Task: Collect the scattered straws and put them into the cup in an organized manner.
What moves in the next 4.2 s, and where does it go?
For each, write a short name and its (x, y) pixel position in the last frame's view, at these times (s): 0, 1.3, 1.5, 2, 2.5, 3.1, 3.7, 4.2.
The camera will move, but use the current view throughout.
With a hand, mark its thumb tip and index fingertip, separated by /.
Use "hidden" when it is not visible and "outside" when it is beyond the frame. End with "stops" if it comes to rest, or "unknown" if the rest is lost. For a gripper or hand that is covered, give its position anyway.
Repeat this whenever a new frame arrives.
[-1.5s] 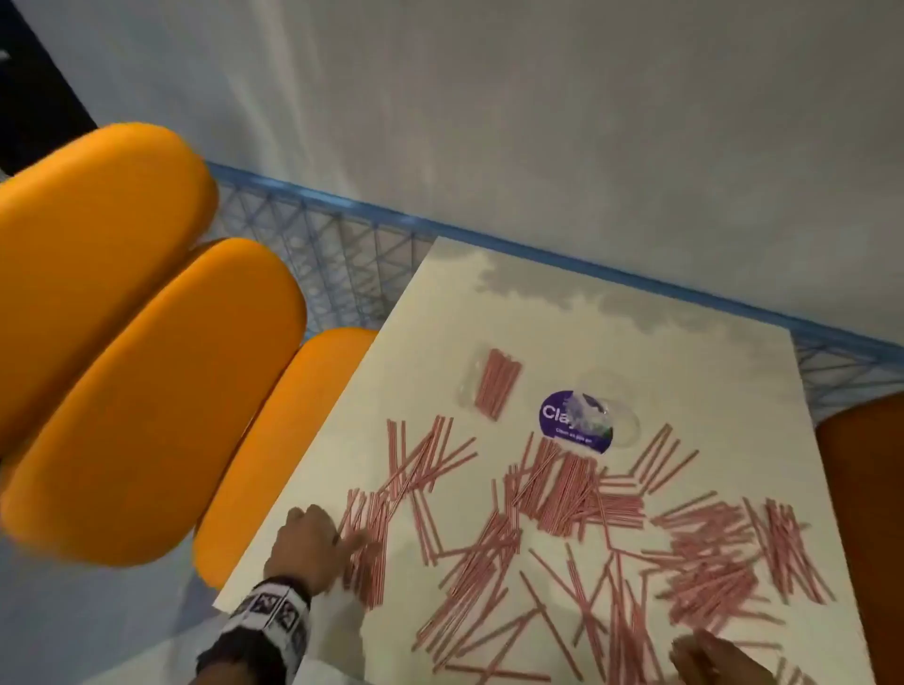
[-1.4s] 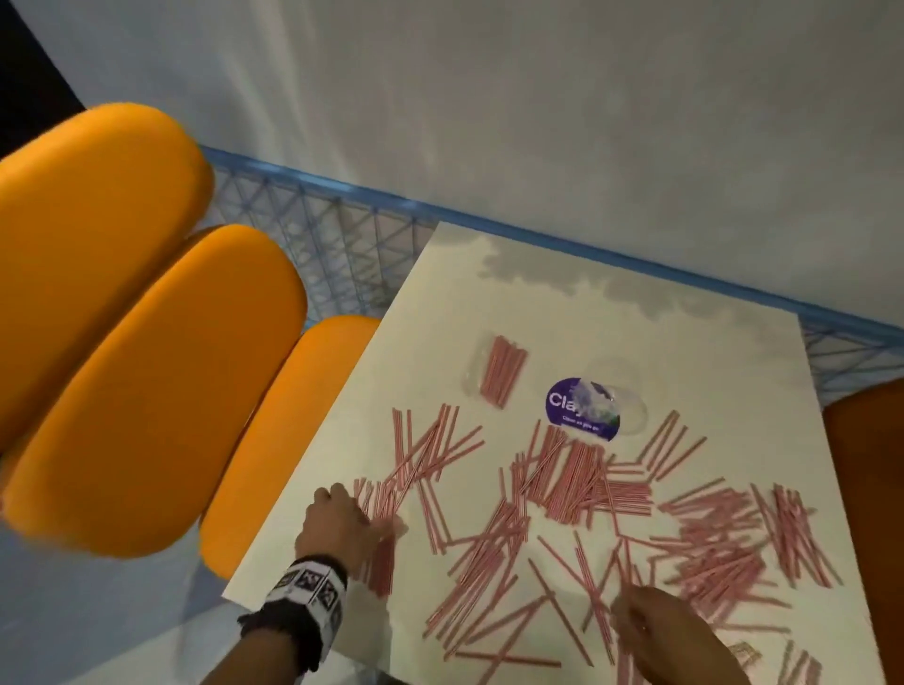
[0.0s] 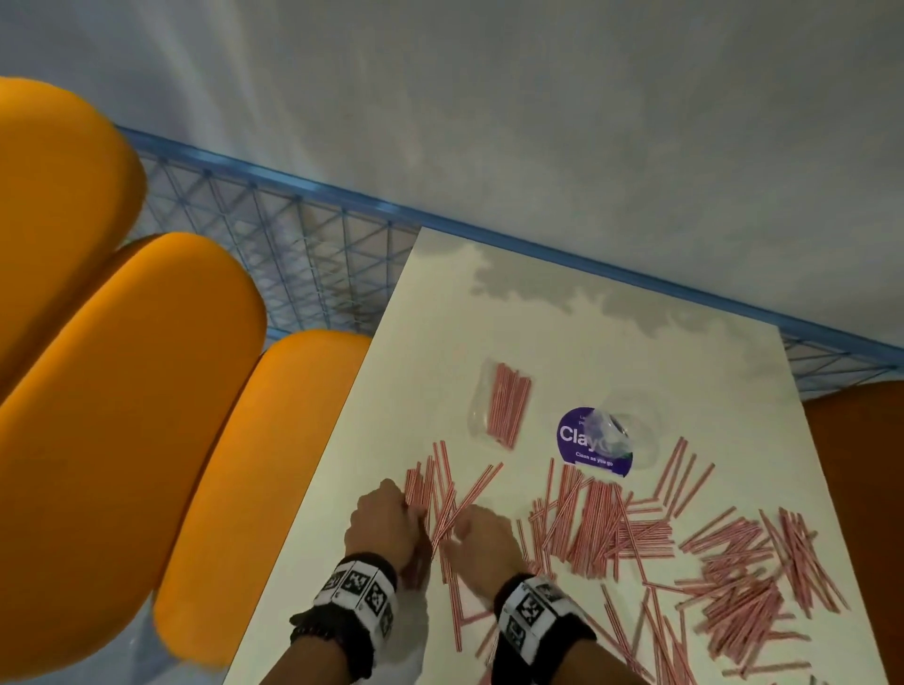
bunch of red straws: (435, 506) (432, 537) (434, 528) (437, 504) (446, 498) (473, 555) (691, 551) (655, 581)
left hand: (418, 500)/(401, 503) (459, 628)/(415, 636) (463, 602)/(417, 619) (426, 515)/(433, 544) (433, 553)/(447, 553) (423, 445)/(441, 487) (540, 495)/(573, 524) (613, 520)/(666, 571)
right hand: (455, 537)/(460, 537) (443, 464)/(442, 453) (467, 465)/(462, 467) (428, 510)/(441, 523) (433, 510)/(439, 518) (456, 563)/(430, 549) (645, 525)/(623, 588) (669, 496)/(661, 586)

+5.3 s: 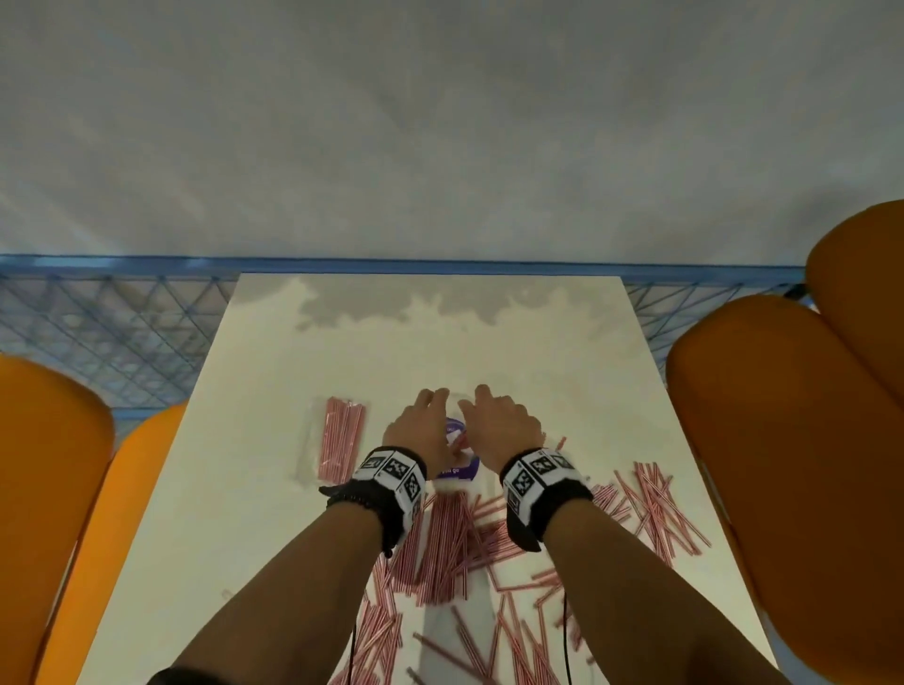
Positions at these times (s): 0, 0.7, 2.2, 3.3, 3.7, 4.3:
bunch of red straws: (373, 638) (373, 638) hidden (355, 665) (387, 629) (395, 624)
left hand: (468, 457)/(445, 389) (236, 680)/(253, 655) outside outside/(323, 677) (324, 669)/(325, 627) (300, 585)/(392, 603)
right hand: (465, 399)/(480, 397) outside outside (349, 672)/(376, 655) (388, 638)/(404, 632) (286, 639)/outside

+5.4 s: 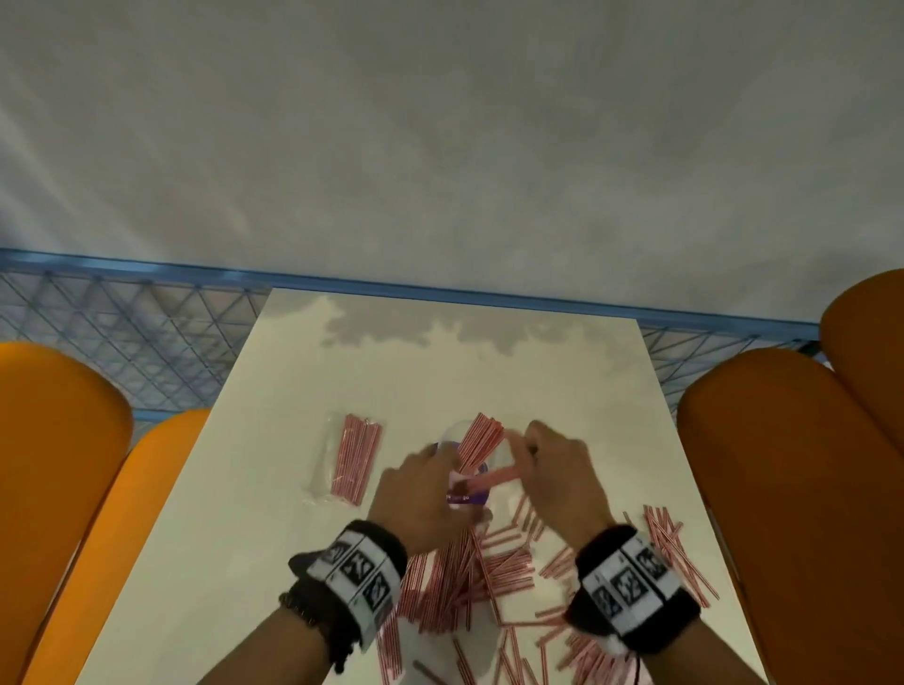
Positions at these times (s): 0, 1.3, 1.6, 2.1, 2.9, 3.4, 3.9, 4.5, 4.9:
bunch of red straws: (455, 582) (450, 575) (445, 591) (436, 596) (436, 586) (437, 575) (477, 555) (488, 568) (456, 662)
left hand: (495, 504)/(467, 467) (434, 587)/(396, 584) (402, 560)/(371, 583) (400, 570)/(388, 585) (414, 567)/(416, 589) (419, 589)/(427, 609) (427, 579)/(433, 589) (389, 522)/(437, 564) (401, 560)/(490, 597)
right hand: (507, 429)/(520, 460) (463, 560)/(515, 534) (471, 561)/(510, 552) (468, 574)/(472, 592) (442, 566)/(476, 558) (420, 573)/(445, 574) (463, 564)/(469, 586) (441, 565)/(478, 627) (399, 610)/(427, 660)

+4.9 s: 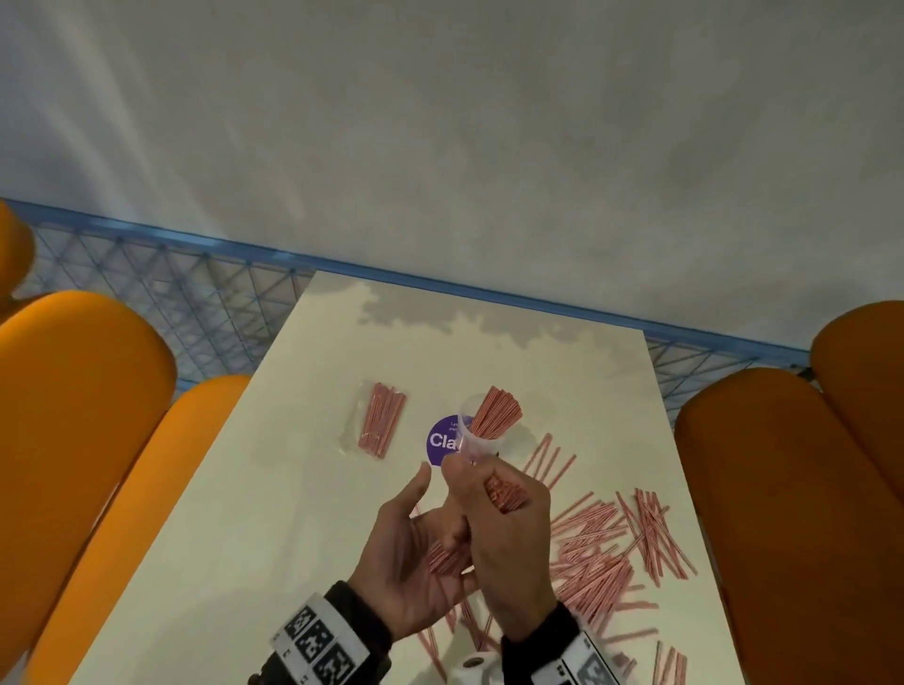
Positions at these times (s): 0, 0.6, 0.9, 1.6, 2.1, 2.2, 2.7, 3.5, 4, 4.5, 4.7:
bunch of red straws: (477, 525) (471, 568) (480, 526) (491, 423) hidden hidden hidden hidden hidden hidden hidden
bunch of red straws: (488, 593) (488, 593) (488, 593) (488, 593) (488, 593) (488, 593) (483, 615) (494, 633) (481, 601) (470, 606) (463, 613)
left hand: (433, 468)/(503, 498) (472, 586)/(457, 614) (493, 538)/(475, 543) (509, 444)/(477, 398) (457, 447)/(438, 426) (424, 495)/(426, 477) (407, 664)/(437, 588) (435, 635)/(461, 572) (450, 538)/(446, 520) (472, 498)/(474, 502) (479, 543)/(470, 545)
right hand: (445, 463)/(456, 518) (481, 493)/(488, 527) (491, 472)/(514, 509) (485, 387)/(488, 390) (533, 457)/(535, 471) (528, 557)/(543, 578) (494, 641)/(503, 618) (505, 621)/(514, 590) (493, 651)/(504, 614) (474, 640)/(483, 587) (488, 633)/(480, 613)

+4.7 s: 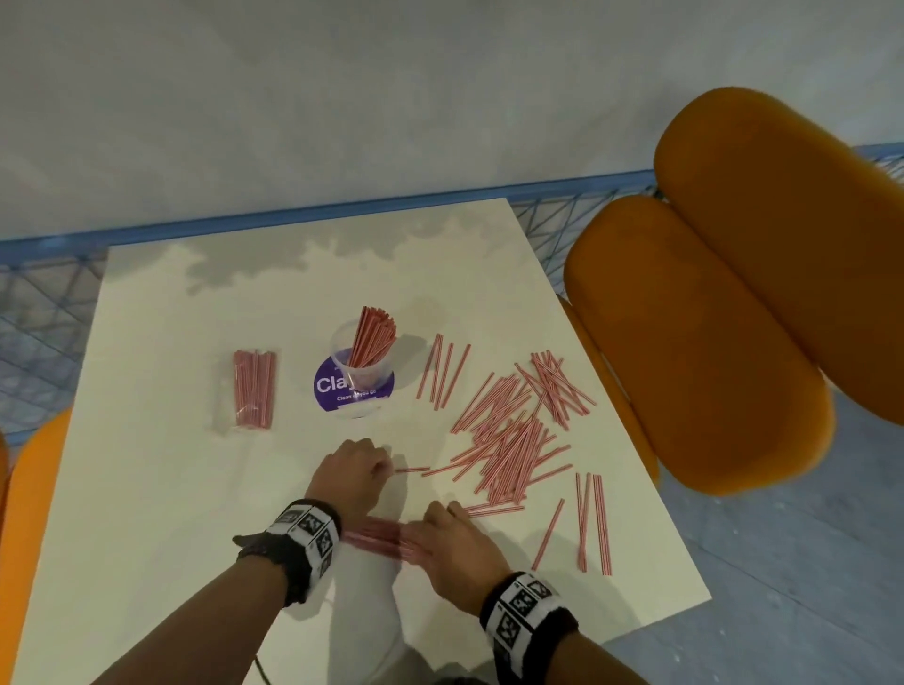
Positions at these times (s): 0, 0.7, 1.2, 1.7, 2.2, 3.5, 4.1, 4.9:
bunch of red straws: (388, 538) (426, 563) (427, 565) (429, 561) (428, 563) hidden hidden (390, 507)
left hand: (394, 466)/(388, 471) (374, 585)/(376, 574) (339, 594)/(310, 539) (384, 586)/(372, 552) (369, 589)/(356, 547) (401, 575)/(402, 549) (404, 584)/(403, 551) (362, 434)/(412, 482)
right hand: (424, 540)/(413, 526) (457, 525)/(447, 533) (490, 614)/(485, 523) (474, 569)/(472, 573) (508, 568)/(495, 564) (418, 591)/(432, 591) (432, 585)/(440, 578) (404, 511)/(417, 502)

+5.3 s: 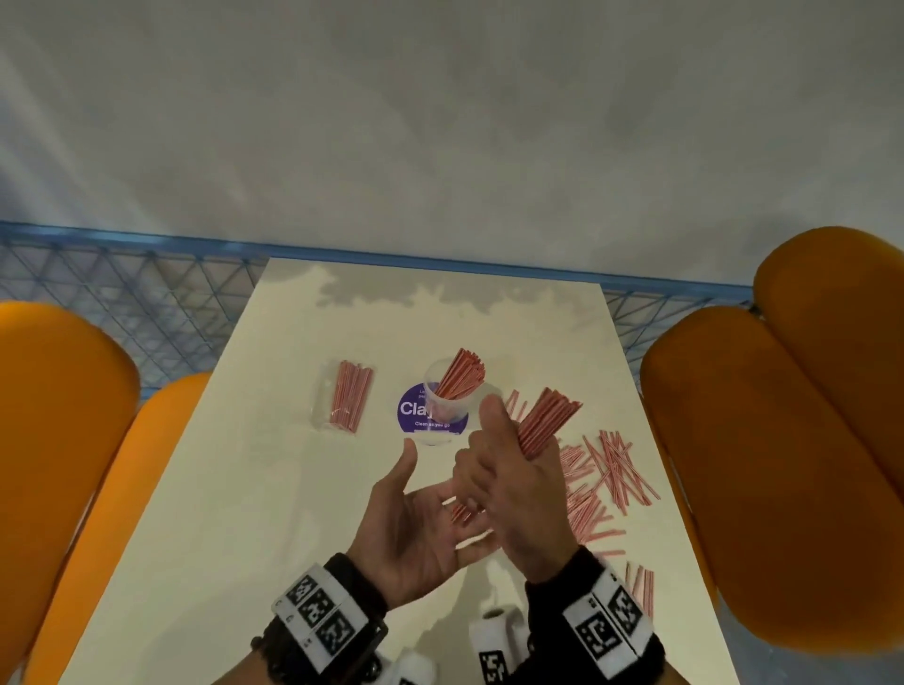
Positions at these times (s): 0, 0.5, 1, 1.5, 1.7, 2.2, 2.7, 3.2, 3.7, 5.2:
bunch of red straws: (517, 455) (505, 440) (463, 468) (459, 376) (458, 388) hidden hidden hidden hidden hidden
bunch of red straws: (585, 494) (585, 494) (585, 494) (585, 494) (585, 494) (585, 494) (569, 508) (569, 527) (563, 526) (523, 495)
left hand: (419, 441)/(493, 474) (495, 471)/(507, 477) (464, 469)/(441, 492) (477, 404)/(444, 357) (475, 404)/(447, 361) (454, 421)/(446, 414) (563, 526)/(525, 467) (578, 523)/(548, 496) (558, 513)/(540, 503) (526, 410)/(511, 442)
right hand: (475, 402)/(477, 459) (478, 388)/(484, 469) (462, 422)/(477, 456) (444, 322)/(455, 333) (451, 349)/(456, 347) (580, 432)/(584, 445) (581, 608)/(637, 604) (604, 541)/(605, 547) (578, 522)/(583, 537) (523, 504)/(540, 519)

